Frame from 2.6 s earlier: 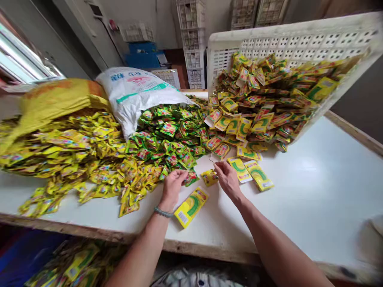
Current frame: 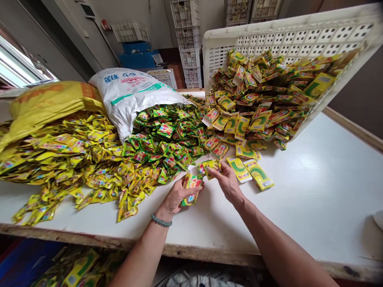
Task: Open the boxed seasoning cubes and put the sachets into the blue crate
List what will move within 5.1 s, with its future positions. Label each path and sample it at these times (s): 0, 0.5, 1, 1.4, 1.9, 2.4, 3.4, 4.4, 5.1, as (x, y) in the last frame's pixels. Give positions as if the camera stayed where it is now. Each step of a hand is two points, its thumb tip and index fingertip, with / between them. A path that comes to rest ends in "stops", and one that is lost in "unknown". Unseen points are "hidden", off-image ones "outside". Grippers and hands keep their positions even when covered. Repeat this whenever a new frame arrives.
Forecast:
yellow and green printed box: (191, 188) (196, 195) (198, 196) (199, 198) (199, 198) (196, 197) (195, 189) (192, 190) (193, 194)
pair of yellow and green sachets: (209, 167) (209, 174) (211, 173) (209, 175) (206, 180) hidden hidden hidden hidden
left hand: (200, 186)/(199, 176) (206, 191)/(203, 186) (208, 192)/(203, 187) (209, 192)/(206, 185) (211, 193)/(206, 189) (205, 191)/(203, 184) (201, 185)/(193, 171) (197, 182)/(188, 171) (199, 182)/(193, 175)
right hand: (208, 168)/(209, 167) (210, 175)/(219, 177) (209, 174)/(213, 174) (205, 175)/(210, 175) (203, 185)/(208, 188) unknown

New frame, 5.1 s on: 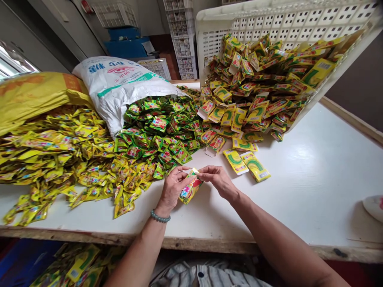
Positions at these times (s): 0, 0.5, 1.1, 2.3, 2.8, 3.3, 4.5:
yellow and green printed box: (190, 188) (189, 189) (191, 188) (190, 188) (197, 212) stops
yellow and green printed box: (236, 162) (236, 162) (236, 162) (236, 162) (217, 163) (201, 179) (206, 186)
small yellow sachet: hidden hidden hidden hidden hidden (163, 180) (215, 163)
left hand: (195, 176)/(189, 169) (194, 176)/(193, 170) (192, 177)/(192, 168) (193, 175)/(189, 166) (144, 176)/(134, 172) (164, 166)/(161, 165) (189, 165)/(189, 166)
right hand: (197, 174)/(197, 175) (196, 176)/(191, 177) (198, 177)/(195, 176) (195, 173)/(191, 166) (217, 172)/(215, 163) (200, 187)/(200, 178) (212, 167)/(212, 164)

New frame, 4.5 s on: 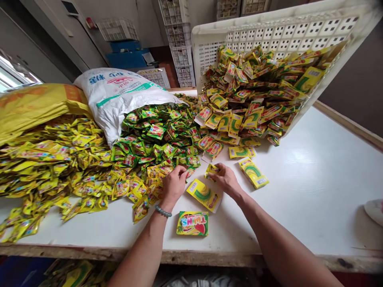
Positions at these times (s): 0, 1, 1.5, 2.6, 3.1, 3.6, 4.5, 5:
yellow and green printed box: (204, 195) (205, 194) (199, 176) (196, 191) (192, 186) (193, 191) stops
small yellow sachet: (211, 171) (215, 173) (215, 173) hidden (211, 170) (210, 169) (207, 170) (203, 170)
small green sachet: (188, 173) (220, 163) (225, 161) (206, 172) hidden hidden hidden hidden
left hand: (187, 172)/(187, 174) (207, 200)/(203, 181) (198, 182)/(198, 176) (204, 182)/(203, 174) (197, 178)/(194, 173) (200, 181)/(196, 174) (202, 181)/(200, 173) (202, 182)/(200, 172)
right hand: (210, 175)/(210, 171) (218, 163)/(221, 166) (223, 158)/(226, 163) (203, 173)/(207, 178) (212, 173)/(212, 163) (207, 168)/(209, 170) (204, 174)/(214, 177) (202, 173)/(207, 183)

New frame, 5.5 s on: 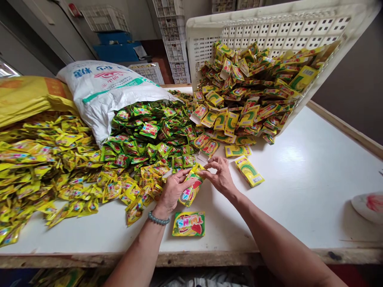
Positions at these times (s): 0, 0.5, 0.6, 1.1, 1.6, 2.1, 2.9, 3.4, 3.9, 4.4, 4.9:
yellow and green printed box: (189, 224) (189, 224) (189, 224) (189, 224) (189, 224) (189, 224) (189, 224) (199, 242) outside hidden hidden
yellow and green printed box: (191, 188) (190, 188) (189, 182) (189, 182) (189, 186) (190, 187) (188, 192) (193, 223) (36, 283) hidden hidden
yellow and green printed box: (250, 171) (250, 171) (250, 171) (250, 171) (250, 171) (250, 171) (250, 171) (215, 175) (197, 206) stops
pair of yellow and green sachets: hidden hidden hidden hidden hidden hidden hidden hidden hidden (177, 175) (192, 175)
left hand: (198, 180)/(195, 171) (197, 177)/(191, 166) (192, 172)/(182, 163) (194, 176)/(186, 164) (193, 176)/(190, 168) (194, 177)/(193, 170) (194, 180)/(190, 173) (205, 242)/(197, 216) (66, 249)/(62, 238) (173, 180)/(179, 177) (196, 176)/(193, 177)
right hand: (198, 170)/(203, 171) (196, 171)/(194, 175) (196, 172)/(196, 168) (197, 172)/(198, 160) (195, 177)/(195, 176) (197, 173)/(196, 176) (195, 174)/(191, 177) (213, 178)/(214, 166) (185, 189)/(182, 181) (188, 185)/(184, 178) (190, 177)/(194, 174)

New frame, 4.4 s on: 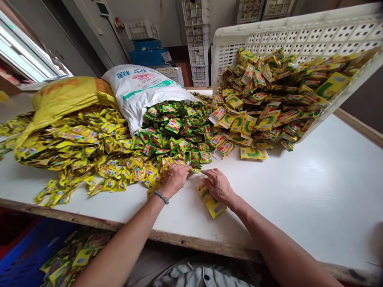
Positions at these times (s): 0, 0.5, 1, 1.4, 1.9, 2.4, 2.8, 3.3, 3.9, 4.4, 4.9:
yellow and green printed box: (211, 200) (211, 199) (211, 199) (211, 199) (211, 199) (212, 199) (206, 189) (202, 174) (202, 188) (203, 191) (202, 185)
pair of yellow and green sachets: (193, 169) (208, 169) (206, 167) (205, 169) (207, 168) (225, 179) (220, 165) (217, 168) (218, 171) (216, 173) (213, 167)
left hand: (189, 172)/(194, 171) (212, 170)/(208, 171) (205, 172)/(199, 164) (203, 169)/(199, 162) (205, 170)/(198, 162) (211, 180)/(204, 179) (213, 179)/(206, 161) (206, 168)/(196, 153) (212, 183)/(210, 179) (213, 184)/(214, 175) (212, 179)/(212, 172)
right hand: (202, 178)/(199, 173) (207, 170)/(210, 168) (212, 165)/(218, 167) (207, 168)/(220, 175) (206, 170)/(208, 170) (220, 174)/(222, 174) (217, 161)/(218, 162) (212, 165)/(215, 167) (216, 170)/(218, 171) (211, 173)/(215, 176) (211, 165)/(215, 172)

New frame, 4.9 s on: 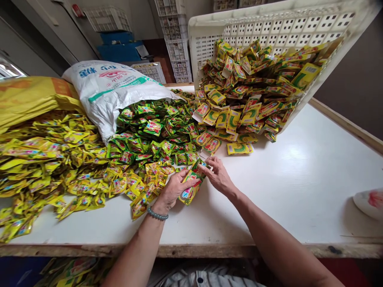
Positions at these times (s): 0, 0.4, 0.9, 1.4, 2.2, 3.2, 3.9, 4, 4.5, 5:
yellow and green printed box: (190, 188) (190, 186) (188, 179) (186, 185) (184, 187) hidden hidden hidden hidden hidden
yellow and green printed box: (239, 148) (239, 148) (239, 148) (239, 148) (239, 148) (209, 172) (197, 202) stops
small yellow sachet: hidden hidden hidden hidden hidden hidden (172, 173) (179, 168) (201, 168) (212, 161)
small green sachet: hidden hidden hidden hidden hidden (181, 170) (203, 171) (205, 173) (204, 178) (205, 174)
left hand: (200, 181)/(199, 172) (199, 181)/(199, 169) (191, 171)/(181, 160) (192, 173)/(183, 165) (189, 171)/(184, 165) unknown
right hand: (197, 166)/(203, 173) (196, 168)/(197, 173) (194, 169)/(193, 166) (193, 171)/(190, 173) (193, 174)/(187, 172) (206, 173)/(207, 167) (200, 166)/(202, 164) (203, 166)/(205, 164) (196, 173)/(202, 172) (209, 161)/(217, 162)

